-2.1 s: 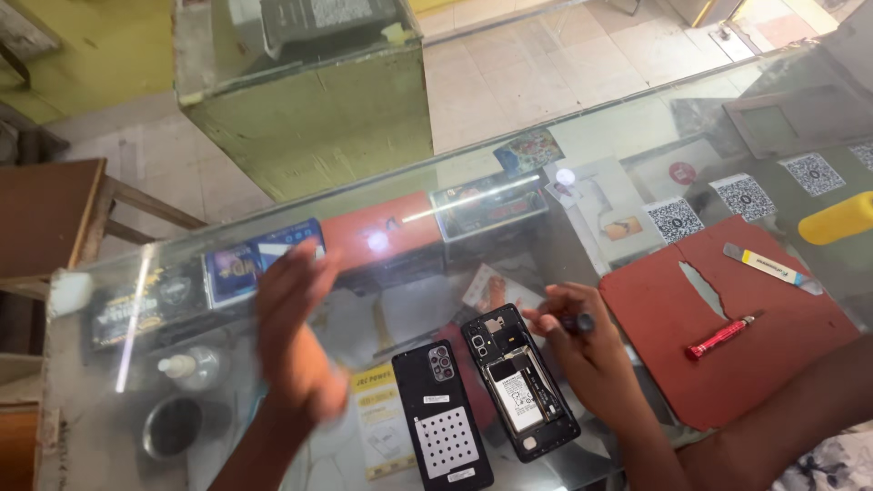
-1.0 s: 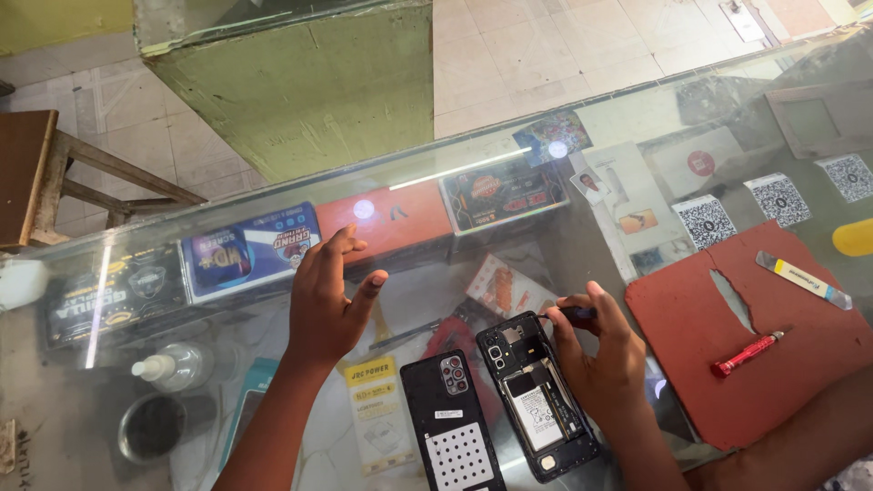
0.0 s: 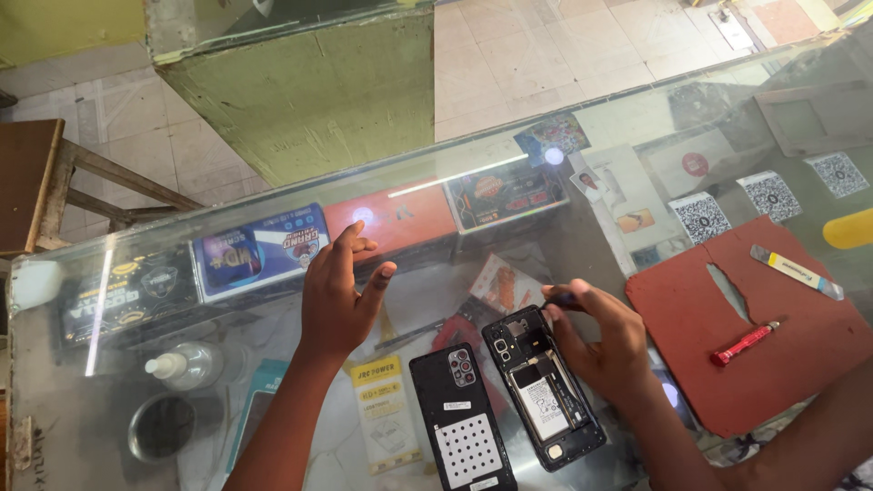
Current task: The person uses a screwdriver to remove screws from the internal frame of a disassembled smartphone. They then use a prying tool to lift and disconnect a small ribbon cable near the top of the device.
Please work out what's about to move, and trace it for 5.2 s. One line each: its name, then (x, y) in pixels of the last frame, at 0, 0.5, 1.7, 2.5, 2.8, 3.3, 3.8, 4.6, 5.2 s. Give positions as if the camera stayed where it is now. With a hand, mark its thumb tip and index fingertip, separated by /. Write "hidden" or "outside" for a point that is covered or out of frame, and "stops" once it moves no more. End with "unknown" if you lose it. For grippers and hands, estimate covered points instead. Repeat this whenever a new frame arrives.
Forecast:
dark precision screwdriver: (565, 300) (571, 295) (567, 306) (569, 305) (567, 309) (580, 313) (595, 317) hidden hidden
opened smartphone with exposed battery: (543, 387) (543, 387) (544, 389) (537, 392) (537, 393) (551, 410) (555, 416) (540, 423) (581, 420)
left hand: (393, 267)/(361, 225) (391, 263)/(364, 227) (573, 476)/(555, 426) (550, 457)/(545, 427) (548, 462)/(544, 432) (546, 453)/(522, 357) (533, 405)/(497, 326) (546, 360)/(516, 333) (595, 353)/(559, 326)
right hand: (552, 308)/(578, 278) (550, 301)/(585, 267) (561, 315)/(588, 295) (562, 320)/(595, 293) (560, 324)/(592, 297) (573, 329)/(596, 294) (584, 328)/(627, 294) outside/(585, 422) outside/(635, 427)

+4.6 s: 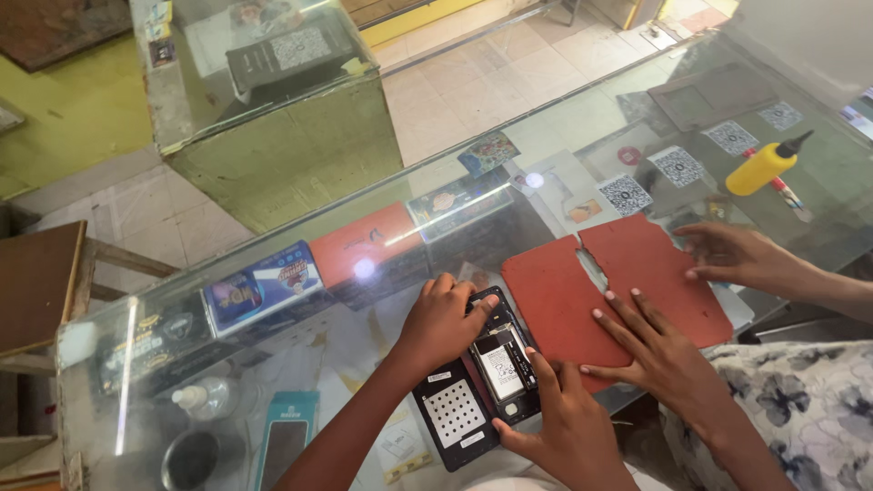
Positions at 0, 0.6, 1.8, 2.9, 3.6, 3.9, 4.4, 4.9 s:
dark precision screwdriver: hidden hidden (494, 370) (464, 272) (451, 266) (453, 268) (461, 261) (464, 262)
opened smartphone with exposed battery: (502, 357) (526, 339) (451, 373) (468, 364) stops
left hand: (494, 301)/(473, 292) (518, 275)/(497, 270) (423, 317)/(407, 302) (403, 329)/(401, 311) (401, 323)/(401, 308) (401, 320)/(401, 307) (405, 312)/(399, 294) unknown
right hand: (499, 425)/(533, 344) (513, 412)/(562, 329) (487, 392)/(490, 353) (455, 281)/(471, 260) (460, 286)/(452, 247) (450, 290)/(451, 245) (459, 281)/(466, 238) (460, 282)/(466, 239)

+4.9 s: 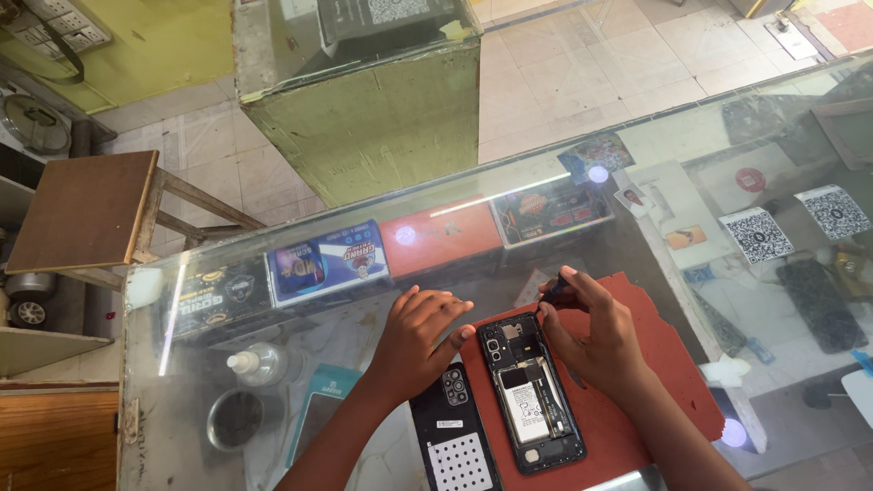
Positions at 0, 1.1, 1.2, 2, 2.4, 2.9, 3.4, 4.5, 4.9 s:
dark precision screwdriver: (557, 291) (548, 297) (551, 293) (562, 292) (617, 281) (706, 275) (695, 277) (543, 300) (526, 312)
right hand: (545, 310)/(567, 268) (554, 319)/(561, 272) (547, 316)/(570, 270) (553, 312)/(577, 271) (597, 295)/(653, 258) (680, 279)/(762, 259) (671, 282)/(752, 260) (530, 319)/(566, 284) (512, 330)/(544, 295)

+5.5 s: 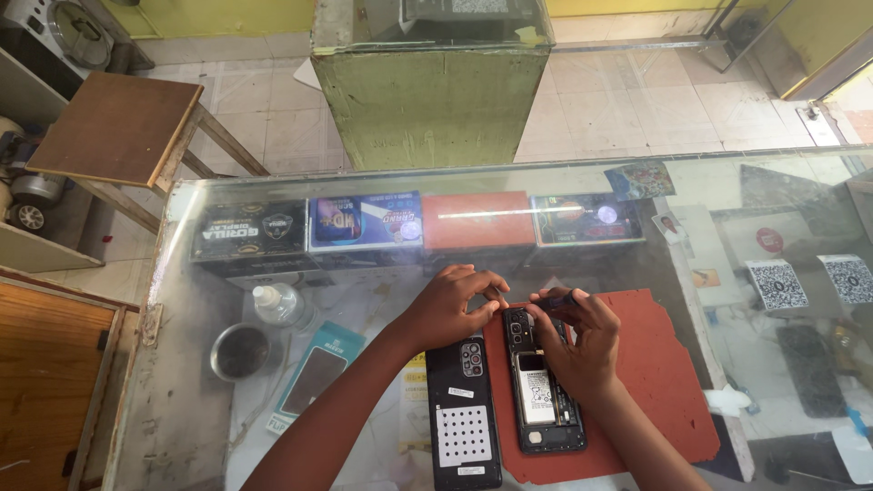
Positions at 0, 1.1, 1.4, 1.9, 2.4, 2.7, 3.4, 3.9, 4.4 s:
dark precision screwdriver: (554, 301) (533, 282) (526, 289) (528, 289) (536, 288) (537, 289) (543, 289) (535, 294) (530, 287)
right hand: (536, 314)/(579, 292) (522, 297)/(549, 257) (534, 309)/(542, 262) (521, 308)/(539, 270) (526, 303)/(551, 268) (525, 303)/(552, 271) (528, 302)/(560, 264) (524, 306)/(548, 275) (518, 301)/(539, 265)

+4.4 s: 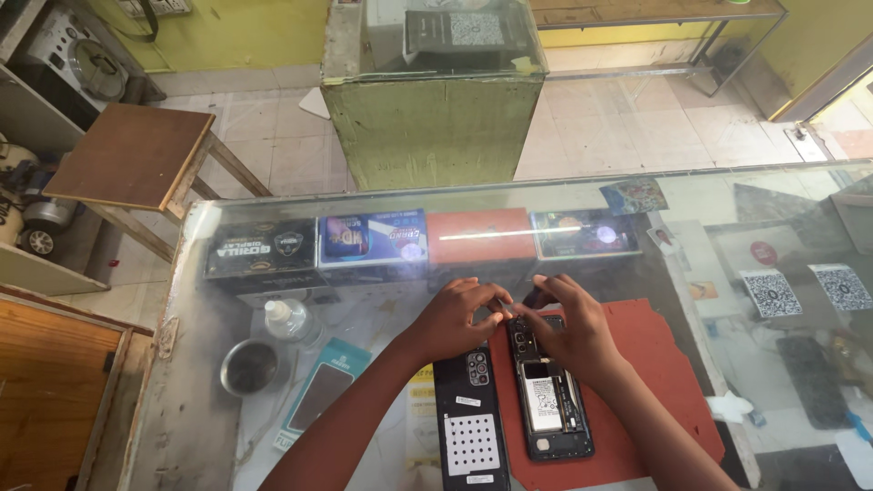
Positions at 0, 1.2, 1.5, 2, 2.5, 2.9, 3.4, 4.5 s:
left hand: (499, 319)/(505, 303) (526, 316)/(527, 264) (533, 314)/(525, 269) (537, 317)/(542, 270) (545, 313)/(541, 269) (528, 319)/(530, 261) (496, 286)/(490, 226) (510, 321)/(529, 271)
right hand: (519, 310)/(538, 274) (532, 313)/(537, 281) (532, 311)/(535, 280) (524, 314)/(534, 285) (533, 314)/(545, 281) (518, 317)/(536, 278) (546, 302)/(538, 272) (537, 315)/(545, 278)

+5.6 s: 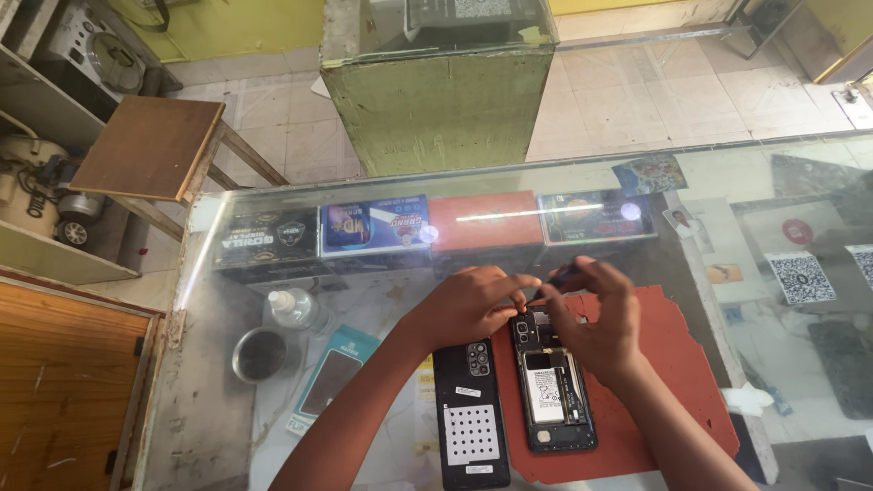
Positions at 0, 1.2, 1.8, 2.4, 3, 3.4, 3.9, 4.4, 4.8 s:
dark precision screwdriver: (557, 282) (671, 266) (616, 304) (608, 311) (611, 318) (593, 319) (597, 314) (605, 302) (585, 323)
left hand: (514, 315)/(535, 281) (510, 316)/(513, 313) (496, 311)/(493, 308) (495, 319)/(503, 308) (497, 319)/(504, 309) (495, 320)/(502, 310) (496, 321)/(502, 309) (516, 316)/(524, 302) (584, 326)/(594, 283)
right hand: (547, 291)/(584, 258) (651, 274)/(731, 261) (599, 316)/(644, 284) (591, 318)/(631, 299) (591, 320)/(632, 307) (597, 324)/(609, 298) (584, 328)/(618, 298) (589, 315)/(622, 276) (595, 335)/(596, 308)

